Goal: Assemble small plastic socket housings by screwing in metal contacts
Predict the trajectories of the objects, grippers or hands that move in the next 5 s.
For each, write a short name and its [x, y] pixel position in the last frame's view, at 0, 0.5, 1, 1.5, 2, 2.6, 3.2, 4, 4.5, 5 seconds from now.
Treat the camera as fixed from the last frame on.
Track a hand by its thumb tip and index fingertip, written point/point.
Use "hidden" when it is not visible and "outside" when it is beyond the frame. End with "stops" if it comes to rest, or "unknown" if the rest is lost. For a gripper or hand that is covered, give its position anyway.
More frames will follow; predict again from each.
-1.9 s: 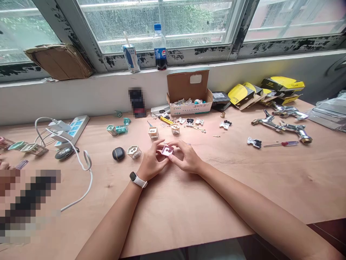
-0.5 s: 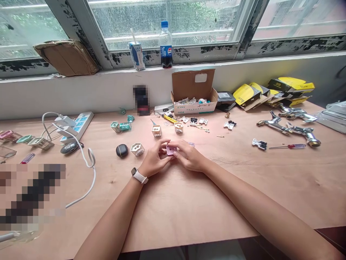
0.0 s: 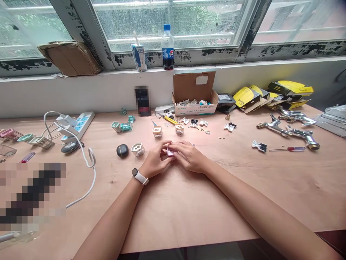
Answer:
pink socket housing: [170, 152] [164, 146] [164, 145] [168, 150] [167, 150] [153, 140] stops
beige socket housing: [157, 131] [157, 131] [157, 132] [171, 134] [177, 139] [176, 145] [178, 148] [181, 148] [179, 150] [177, 148]
left hand: [174, 157]/[173, 142] [168, 148]/[165, 140] [169, 147]/[165, 139] [174, 154]/[174, 145] [172, 153]/[171, 144] [156, 144]/[151, 132] [164, 148]/[166, 140] [176, 156]/[179, 153] [178, 155]/[179, 157] [177, 151]/[179, 151]
right hand: [175, 154]/[167, 149] [176, 149]/[172, 142] [176, 148]/[172, 145] [180, 147]/[177, 131] [179, 146]/[179, 136] [177, 153]/[177, 142] [175, 156]/[176, 149] [179, 149]/[179, 150] [177, 151]/[176, 152] [174, 153]/[173, 138]

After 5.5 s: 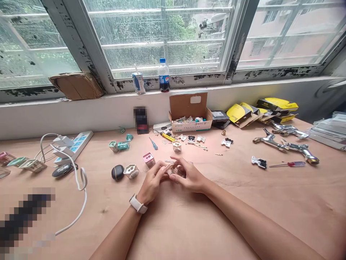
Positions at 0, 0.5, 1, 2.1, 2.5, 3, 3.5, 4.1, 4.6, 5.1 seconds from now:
clear plastic socket cover: [176, 171] [178, 170] [186, 159] [188, 153] stops
screwdriver with red and purple handle: [170, 162] [170, 162] [170, 162] [181, 164] [182, 161] [181, 165] stops
left hand: [168, 167]/[171, 171] [166, 165]/[169, 162] [171, 170]/[172, 168] [168, 177]/[169, 163] [165, 172]/[165, 161] [165, 171]/[167, 161] stops
right hand: [170, 177]/[169, 158] [171, 176]/[171, 160] [181, 162]/[183, 151] [183, 165]/[186, 166] [182, 162]/[183, 160] [182, 163]/[182, 164] [183, 165]/[182, 164] [182, 167]/[180, 160] [182, 165]/[181, 161] [181, 167]/[181, 156]

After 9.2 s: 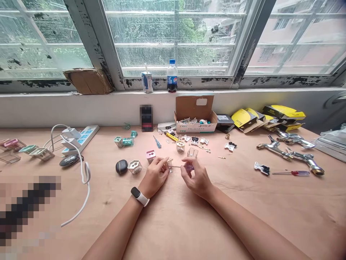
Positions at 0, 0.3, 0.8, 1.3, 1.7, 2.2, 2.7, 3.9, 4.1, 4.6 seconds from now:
beige socket housing: [169, 165] [168, 165] [168, 164] [168, 164] [168, 164] [167, 164] [166, 162] [163, 161] stops
left hand: [167, 167]/[171, 157] [167, 167]/[171, 157] [167, 167]/[170, 157] [167, 166]/[170, 157] [166, 167]/[170, 156] [168, 166]/[170, 159] [168, 165]/[168, 161] [168, 166]/[166, 156] [168, 165]/[165, 155] [167, 164]/[163, 154]
right hand: [182, 167]/[182, 162] [184, 165]/[184, 162] [183, 166]/[184, 156] [183, 164]/[183, 162] [185, 165]/[184, 162] [183, 169]/[182, 166] [188, 165]/[188, 164] [185, 163]/[184, 164] [184, 163]/[184, 164] [179, 167]/[177, 167]

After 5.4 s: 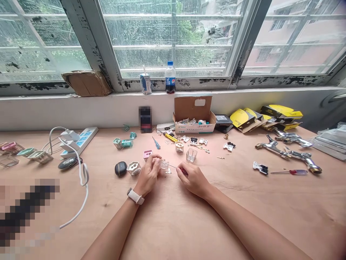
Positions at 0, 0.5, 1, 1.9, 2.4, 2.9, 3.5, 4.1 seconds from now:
screwdriver with red and purple handle: [180, 169] [179, 170] [179, 165] [181, 165] [182, 163] [184, 160] [184, 162] [183, 163]
small clear plastic insert: [165, 165] [163, 167] [165, 159] [168, 160] [158, 160] [177, 180] [174, 178] [174, 178]
right hand: [178, 169]/[179, 174] [176, 170]/[178, 176] [180, 166]/[182, 173] [181, 164]/[181, 172] [183, 162]/[183, 170] [184, 160]/[184, 167] [183, 161]/[183, 167] [183, 161]/[183, 162]

